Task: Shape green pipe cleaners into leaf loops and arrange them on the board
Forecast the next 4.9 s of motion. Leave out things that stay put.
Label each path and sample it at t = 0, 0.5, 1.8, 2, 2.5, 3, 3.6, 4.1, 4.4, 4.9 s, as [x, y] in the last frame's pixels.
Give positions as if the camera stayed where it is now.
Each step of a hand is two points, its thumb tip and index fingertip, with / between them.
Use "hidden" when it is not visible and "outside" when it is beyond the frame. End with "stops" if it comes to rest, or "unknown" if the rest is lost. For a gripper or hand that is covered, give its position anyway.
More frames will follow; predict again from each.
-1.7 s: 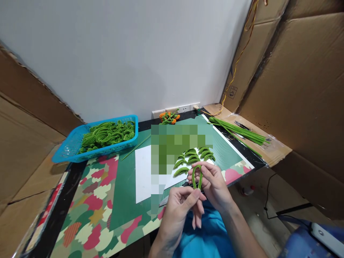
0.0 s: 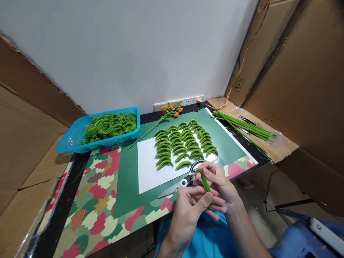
green pipe cleaner leaf loop: [205, 183] [207, 184] [202, 186] [205, 188] [197, 187] [197, 189] [198, 207] [195, 199] [193, 208] [182, 196]
left hand: [214, 191]/[220, 195] [217, 191]/[220, 199] [207, 180]/[214, 190] [209, 183]/[216, 191] [205, 187]/[209, 189] [205, 187]/[209, 192] [202, 211]/[204, 217] [197, 198]/[199, 205] [196, 198]/[199, 208] [189, 193]/[190, 194]
right hand: [203, 169]/[200, 169] [206, 169]/[199, 172] [199, 167]/[199, 168] [199, 168]/[199, 169] [192, 176]/[191, 179] [192, 173]/[190, 181] [194, 188]/[193, 189] [194, 190]/[193, 186] [192, 188]/[192, 186] [193, 173]/[191, 174]

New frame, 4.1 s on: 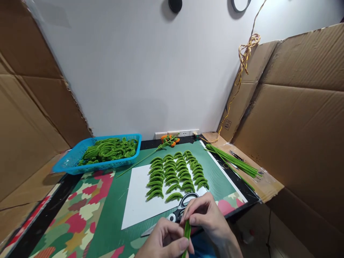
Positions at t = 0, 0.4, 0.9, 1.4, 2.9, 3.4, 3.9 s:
green pipe cleaner leaf loop: [187, 237] [184, 245] [173, 231] [151, 212] [156, 197] [154, 196] [157, 203]
black and white scissors: [172, 218] [172, 218] [179, 215] [174, 220] hidden hidden [176, 219]
left hand: [188, 235]/[190, 249] [187, 233]/[189, 251] [181, 226]/[181, 231] [156, 205]/[153, 203] [160, 192]/[160, 189] [157, 192]/[157, 189] [163, 196]/[164, 193]
right hand: [186, 223]/[185, 219] [185, 220]/[185, 219] [187, 204]/[185, 206] [199, 221]/[183, 211] unknown

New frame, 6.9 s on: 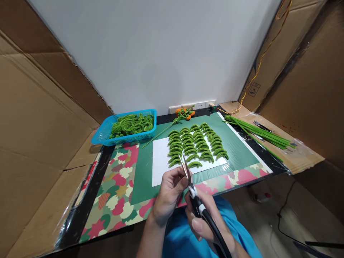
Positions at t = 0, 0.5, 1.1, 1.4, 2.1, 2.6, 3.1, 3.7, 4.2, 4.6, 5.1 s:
green pipe cleaner leaf loop: [184, 181] [182, 183] [181, 185] [181, 184] [180, 181] [181, 181] [168, 173] [153, 165] [154, 165] [159, 168] [175, 172]
black and white scissors: [192, 191] [188, 195] [186, 197] [187, 195] [189, 192] [189, 191] [189, 202] [199, 184] [195, 171] [194, 169] [202, 183]
left hand: [187, 178]/[189, 183] [183, 182]/[185, 188] [181, 184]/[182, 188] [181, 182]/[181, 187] [185, 178]/[186, 189] [186, 176]/[187, 186] [167, 169]/[170, 173] [153, 164]/[154, 170] [158, 164]/[154, 164] [164, 165]/[164, 166] [181, 170]/[182, 171]
right hand: [193, 225]/[186, 210] [182, 235]/[177, 196] [180, 246]/[176, 197] [191, 248]/[175, 209] [184, 228]/[185, 214] [185, 232]/[185, 213] [200, 238]/[181, 224] [220, 192]/[199, 180] [212, 180]/[198, 167] [208, 183]/[198, 166] [220, 197]/[214, 213]

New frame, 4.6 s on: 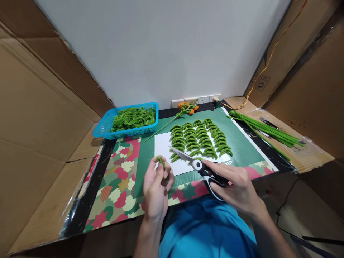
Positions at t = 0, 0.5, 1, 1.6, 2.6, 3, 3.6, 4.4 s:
green pipe cleaner leaf loop: [161, 163] [177, 168] [180, 176] [177, 177] [177, 179] [175, 181] [165, 182] [163, 182]
black and white scissors: [197, 165] [206, 180] [203, 181] [201, 180] [202, 179] [202, 181] [193, 182] [190, 181]
left hand: [166, 160]/[166, 161] [184, 166]/[184, 167] [193, 169]/[197, 171] [193, 169]/[193, 178] [196, 169]/[194, 187] [195, 171]/[193, 187] [188, 171]/[186, 182] [186, 168]/[182, 182]
right hand: [211, 180]/[202, 163] [224, 195]/[217, 211] [222, 190]/[218, 208] [218, 188]/[205, 217] [223, 179]/[190, 197] [223, 179]/[196, 200] [214, 186]/[209, 233] [204, 191]/[205, 231]

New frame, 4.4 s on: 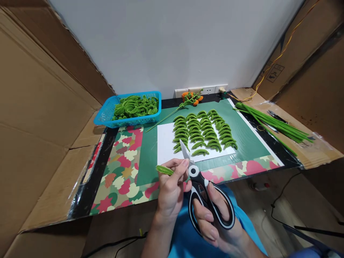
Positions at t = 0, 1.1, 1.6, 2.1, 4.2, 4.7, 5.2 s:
green pipe cleaner leaf loop: [166, 171] [180, 173] [180, 175] [184, 173] hidden [182, 166] [183, 165]
black and white scissors: [193, 171] [208, 174] [205, 174] [201, 169] [193, 174] [193, 174] [193, 170]
left hand: [191, 159]/[185, 172] [203, 173]/[197, 176] [203, 176]/[194, 171] [199, 165]/[197, 163] unknown
right hand: [208, 182]/[208, 219] [231, 188]/[197, 197] [222, 192]/[199, 197] [195, 195]/[198, 168] [195, 167]/[193, 170] [194, 167]/[193, 175] [194, 168]/[193, 169]

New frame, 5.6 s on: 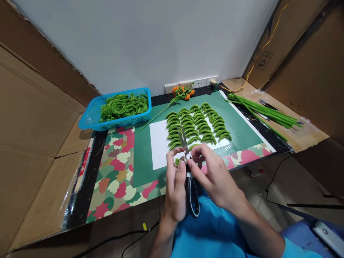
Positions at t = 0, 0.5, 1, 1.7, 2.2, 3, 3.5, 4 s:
green pipe cleaner leaf loop: [177, 163] [179, 172] [180, 172] [180, 172] [181, 172] [182, 170] [184, 174] [178, 178]
black and white scissors: [189, 159] [188, 154] [189, 152] [188, 153] [190, 152] [190, 152] [192, 153] [189, 159]
left hand: [182, 159]/[184, 150] [187, 167]/[184, 151] [194, 167]/[187, 150] [192, 167]/[186, 150] [194, 165]/[189, 152] [191, 164]/[187, 151] [199, 169]/[189, 151] [198, 175]/[195, 160]
right hand: [189, 160]/[190, 159] [197, 156]/[196, 157] [200, 161]/[198, 156] [198, 166]/[195, 159] [200, 165]/[196, 160] [200, 163]/[196, 158] [202, 164]/[198, 159] [201, 169]/[197, 160]

